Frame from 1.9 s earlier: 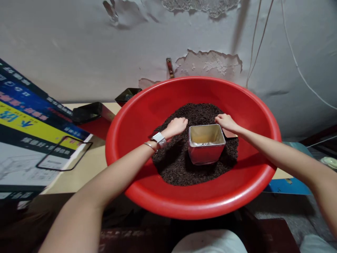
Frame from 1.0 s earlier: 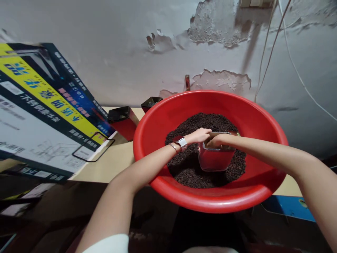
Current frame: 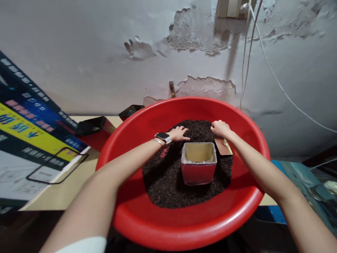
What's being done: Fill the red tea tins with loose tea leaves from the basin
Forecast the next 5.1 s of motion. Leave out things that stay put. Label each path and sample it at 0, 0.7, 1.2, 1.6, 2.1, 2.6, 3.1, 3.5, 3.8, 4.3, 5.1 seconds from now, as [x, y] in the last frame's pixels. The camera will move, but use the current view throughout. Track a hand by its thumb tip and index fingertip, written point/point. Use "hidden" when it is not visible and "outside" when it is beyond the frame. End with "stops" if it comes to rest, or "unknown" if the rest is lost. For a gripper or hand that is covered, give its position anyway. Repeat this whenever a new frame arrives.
left hand: [191, 139]/[189, 130] [200, 135]/[200, 134] [204, 129]/[203, 131] [207, 152]/[207, 149] [209, 164]/[208, 165] [195, 140]/[200, 138] [187, 130]/[190, 129] [197, 150]/[195, 148] [194, 150]/[194, 149] [192, 147]/[195, 147] [192, 148]/[195, 146]
right hand: [213, 127]/[212, 128] [212, 126]/[211, 126] [216, 127]/[215, 127] [215, 130]/[214, 129] [203, 147]/[201, 134] [202, 142]/[200, 134] [195, 142]/[192, 137] [202, 144]/[199, 132] unknown

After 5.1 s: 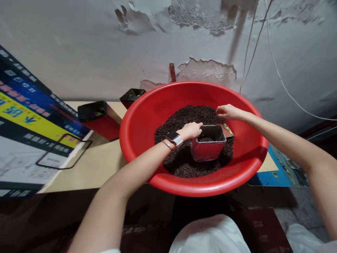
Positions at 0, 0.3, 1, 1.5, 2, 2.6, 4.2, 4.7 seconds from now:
left hand: [200, 130]/[201, 128] [199, 130]/[200, 131] [197, 132]/[200, 133] [189, 114]/[192, 117] [199, 120]/[197, 126] [197, 130]/[197, 133] [197, 129]/[199, 130] [188, 124]/[189, 125]
right hand: [218, 116]/[215, 115] [209, 127]/[204, 119] [190, 133]/[183, 127] [204, 119]/[200, 112] [205, 115]/[207, 117] [195, 118]/[198, 108] [203, 123]/[200, 116] [205, 125]/[204, 119]

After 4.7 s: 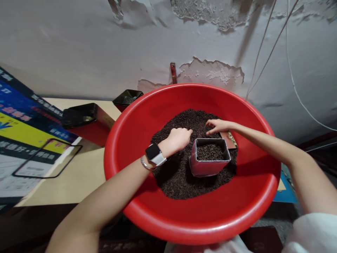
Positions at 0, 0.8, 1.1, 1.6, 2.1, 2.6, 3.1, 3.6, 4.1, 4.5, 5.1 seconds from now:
left hand: [188, 135]/[190, 136] [181, 133]/[184, 133] [178, 134]/[183, 133] [180, 135]/[183, 136] [181, 135]/[184, 135] [178, 137]/[180, 138] [177, 139]/[180, 140] [178, 139]/[181, 141] [172, 130]/[170, 130] [180, 117]/[174, 118] [191, 123]/[189, 127]
right hand: [208, 136]/[206, 128] [193, 127]/[186, 118] [211, 148]/[204, 141] [215, 156]/[200, 160] [206, 157]/[200, 161] [197, 143]/[188, 133] [196, 141]/[190, 138] [213, 151]/[202, 138] unknown

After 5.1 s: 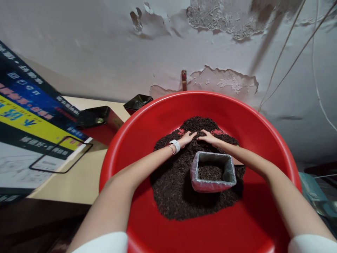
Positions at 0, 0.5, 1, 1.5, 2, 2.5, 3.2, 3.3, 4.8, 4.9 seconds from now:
handful of dark loose tea leaves: [193, 137] [213, 136] [216, 149] [216, 148] [219, 150] [221, 160] hidden hidden hidden hidden
handful of dark loose tea leaves: [202, 135] [234, 128] [236, 127] [237, 127] [236, 127] [234, 128] [221, 146] [220, 148] hidden hidden
left hand: [197, 132]/[195, 135] [218, 126]/[218, 130] [223, 140]/[222, 141] [224, 145]/[222, 145] [225, 150]/[225, 147] [228, 155]/[229, 158] [194, 137]/[188, 138] [193, 136]/[188, 137] unknown
right hand: [198, 140]/[200, 134] [226, 124]/[230, 121] [230, 124]/[235, 121] [230, 122]/[235, 121] [229, 123]/[234, 121] [227, 124]/[231, 121] [215, 142]/[214, 135] [214, 144]/[212, 137] [219, 128]/[220, 148] [221, 125]/[221, 144]

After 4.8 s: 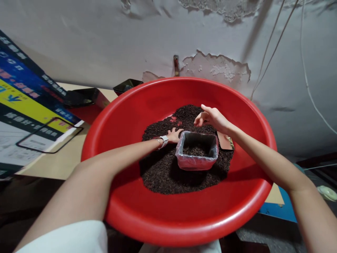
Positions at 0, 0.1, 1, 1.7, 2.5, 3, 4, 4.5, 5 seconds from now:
handful of dark loose tea leaves: hidden [176, 139] [195, 121] [194, 124] [194, 125] [195, 127] [194, 129] hidden hidden
right hand: [201, 103]/[203, 124] [203, 101]/[204, 122] [214, 96]/[211, 111] [212, 99]/[208, 111] [211, 100]/[209, 115] [210, 100]/[208, 116] [208, 103]/[208, 117] unknown

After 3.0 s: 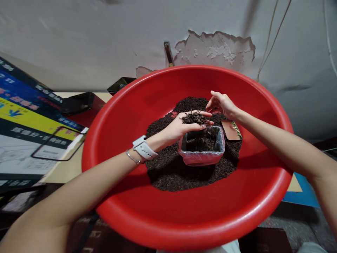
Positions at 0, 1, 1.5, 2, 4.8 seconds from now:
left hand: [206, 128]/[211, 117] [208, 131]/[212, 117] [208, 144]/[215, 129] [205, 142]/[213, 129] [202, 134]/[200, 129]

